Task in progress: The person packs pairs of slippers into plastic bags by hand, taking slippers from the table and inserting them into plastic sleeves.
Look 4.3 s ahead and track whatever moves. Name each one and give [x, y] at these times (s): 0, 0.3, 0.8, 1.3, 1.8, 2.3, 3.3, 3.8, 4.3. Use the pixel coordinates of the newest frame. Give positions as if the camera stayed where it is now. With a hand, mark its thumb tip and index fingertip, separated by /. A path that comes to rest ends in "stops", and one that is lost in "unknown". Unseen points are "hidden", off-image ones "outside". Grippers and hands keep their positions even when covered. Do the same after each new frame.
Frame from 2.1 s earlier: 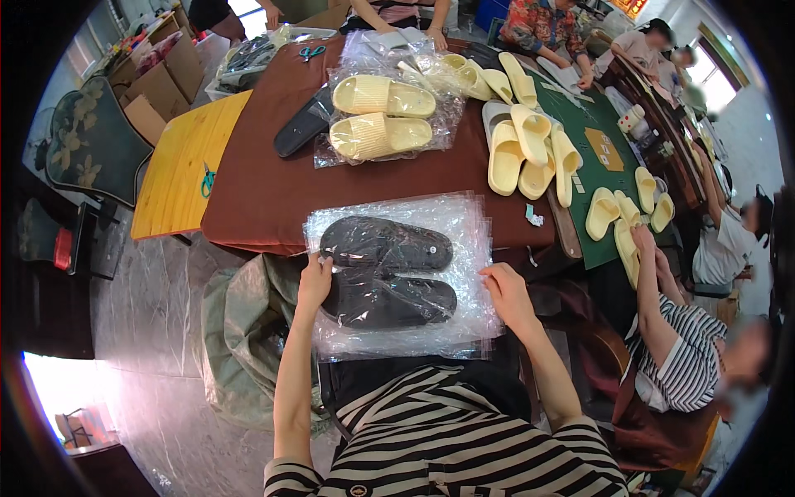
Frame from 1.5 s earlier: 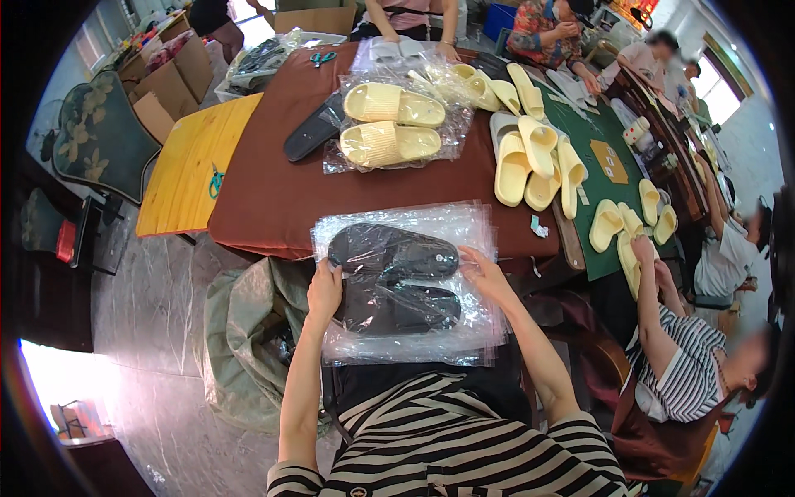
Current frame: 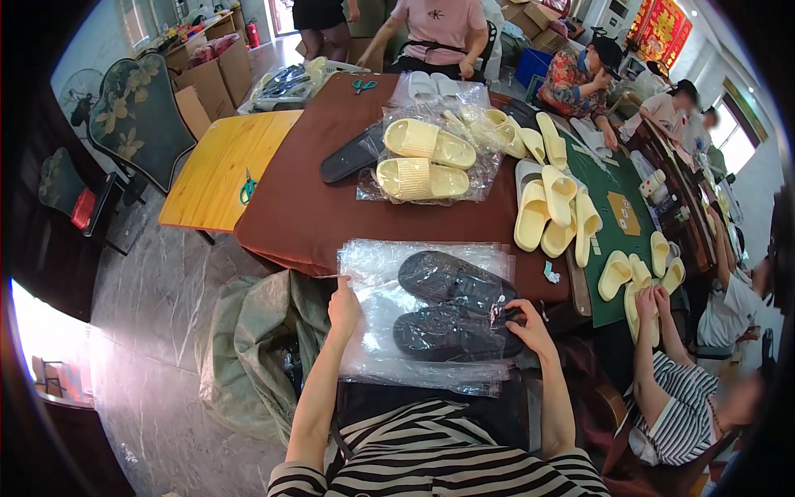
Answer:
pair of black slippers: [455, 307] [460, 309] [486, 316] [526, 321] [541, 284] [481, 310] [508, 287] [591, 198] [570, 194]
left hand: [354, 290]/[350, 279] [383, 289]/[379, 268] [400, 305]/[394, 276] [408, 308]/[400, 279] [403, 306]/[396, 277] [403, 314]/[402, 289] [408, 293]/[398, 264] [412, 294]/[403, 264] [405, 295]/[396, 265]
right hand: [506, 328]/[509, 309] [504, 328]/[506, 310] [524, 337]/[527, 325] [564, 348]/[570, 338] [582, 330]/[589, 319] [520, 333]/[522, 326] [542, 319]/[547, 309] [594, 233]/[601, 232] [581, 216]/[589, 216]

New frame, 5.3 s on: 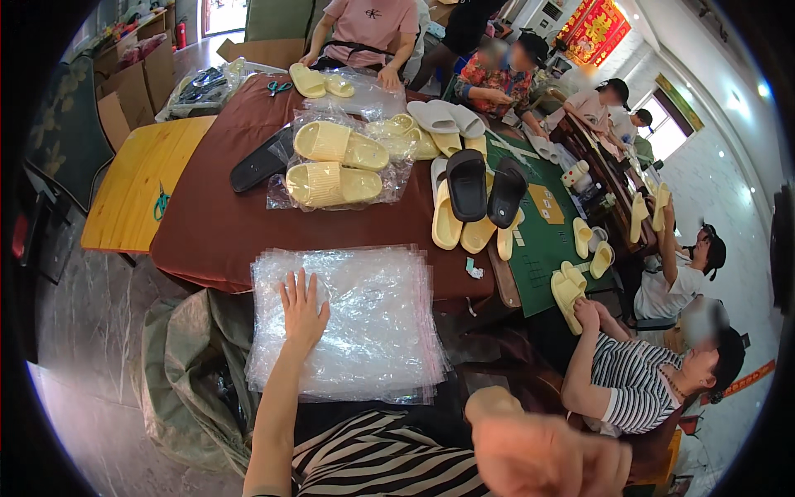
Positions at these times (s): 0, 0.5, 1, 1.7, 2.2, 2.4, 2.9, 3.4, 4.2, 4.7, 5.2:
pair of yellow slippers: [337, 165] [337, 165] [337, 165] [337, 165] [338, 168] [340, 170] [341, 198] [340, 327] [344, 324] [346, 319] [341, 318]
clear plastic bag: [342, 166] [342, 166] [342, 166] [342, 166] [343, 169] [345, 171] [345, 205] [346, 330] [348, 327] [349, 322] [344, 320]
left hand: [325, 305]/[312, 275] [332, 301]/[318, 272] [329, 303]/[315, 274] [328, 304]/[314, 275] [330, 306]/[315, 277] [332, 307]/[317, 276] [332, 293]/[314, 270] [280, 300]/[283, 290] [293, 310]/[285, 296] [297, 310]/[288, 296] [290, 301]/[276, 288]
right hand: outside outside outside/[605, 460] [343, 223]/[330, 222] [336, 186]/[345, 178] [338, 189]/[344, 184] [363, 191]/[370, 188] [346, 337]/[351, 326] [397, 326]/[404, 310] [399, 308]/[398, 298] [397, 309]/[387, 295]

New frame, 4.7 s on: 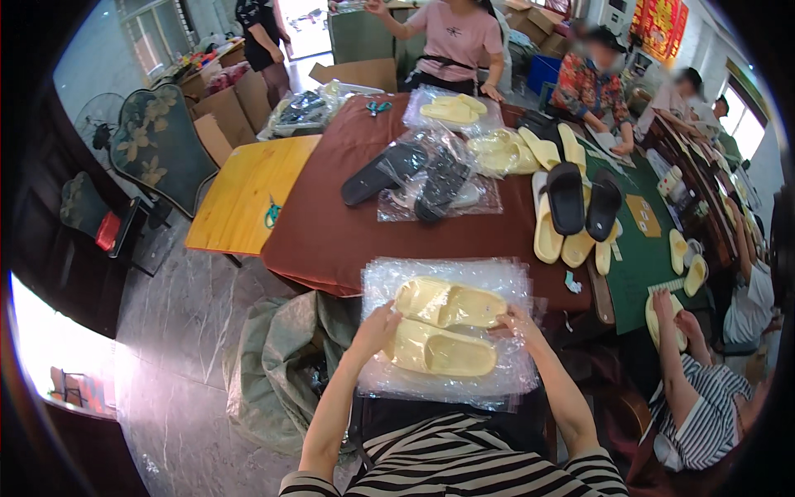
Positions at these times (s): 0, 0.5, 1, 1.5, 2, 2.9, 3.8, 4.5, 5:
pair of yellow slippers: [446, 327] [440, 326] [441, 319] [454, 321] stops
left hand: [400, 316]/[392, 303] [394, 307]/[382, 296] [396, 303]/[388, 286] [380, 315]/[381, 301] [382, 310]/[378, 302] [375, 267]/[372, 268] [367, 314]/[360, 316] [356, 352]/[355, 328] [393, 308]/[388, 288]
right hand: [497, 318]/[496, 309] [494, 319]/[486, 305] [486, 341]/[487, 313] [498, 337]/[496, 319] [509, 337]/[505, 323] [499, 340]/[496, 329] [503, 335]/[498, 325] [501, 338]/[495, 326] [497, 338]/[490, 325]

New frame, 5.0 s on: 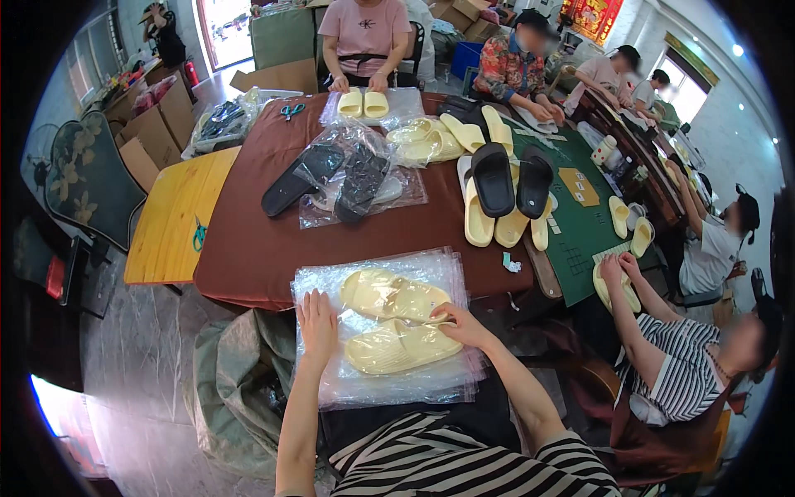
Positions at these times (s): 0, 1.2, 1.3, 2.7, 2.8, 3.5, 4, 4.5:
pair of yellow slippers: [399, 321] [460, 251] [456, 242] [431, 312] [432, 312] [439, 314] [476, 258] [525, 208]
left hand: [330, 314]/[322, 295] [360, 329]/[330, 290] [361, 328]/[331, 290] [311, 340]/[302, 334] [314, 345]/[314, 345] [311, 321]/[299, 306] [356, 311]/[347, 289] [357, 313]/[348, 290]
right hand: [442, 329]/[432, 317] [513, 293]/[515, 275] [511, 283]/[514, 264] [473, 329]/[468, 320] [473, 330]/[468, 320] [477, 332]/[473, 319] [506, 294]/[507, 281] [520, 230]/[529, 223]

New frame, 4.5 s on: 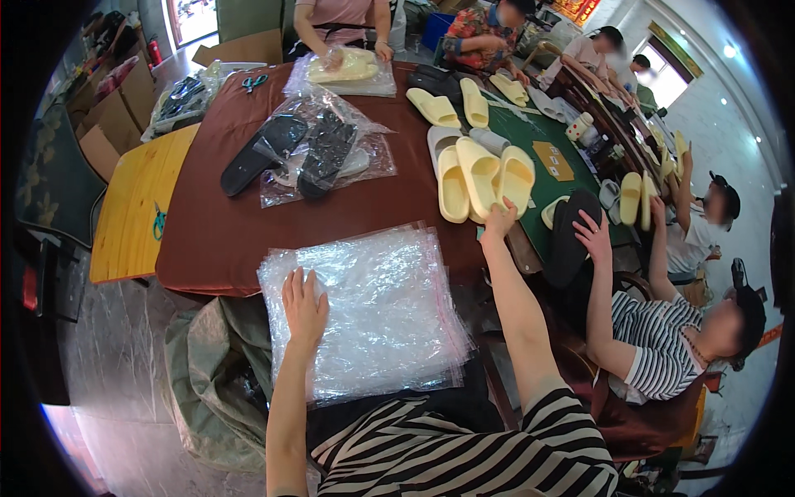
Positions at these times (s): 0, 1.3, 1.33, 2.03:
pair of yellow slippers: [496, 181] [468, 189] stops
left hand: [322, 297]/[311, 274] [303, 293]/[291, 275] [297, 293]/[284, 275] [233, 368]/[216, 376]
right hand: [491, 204]/[500, 197] [352, 276]/[341, 252] [353, 276]/[341, 252] [360, 269]/[349, 246]

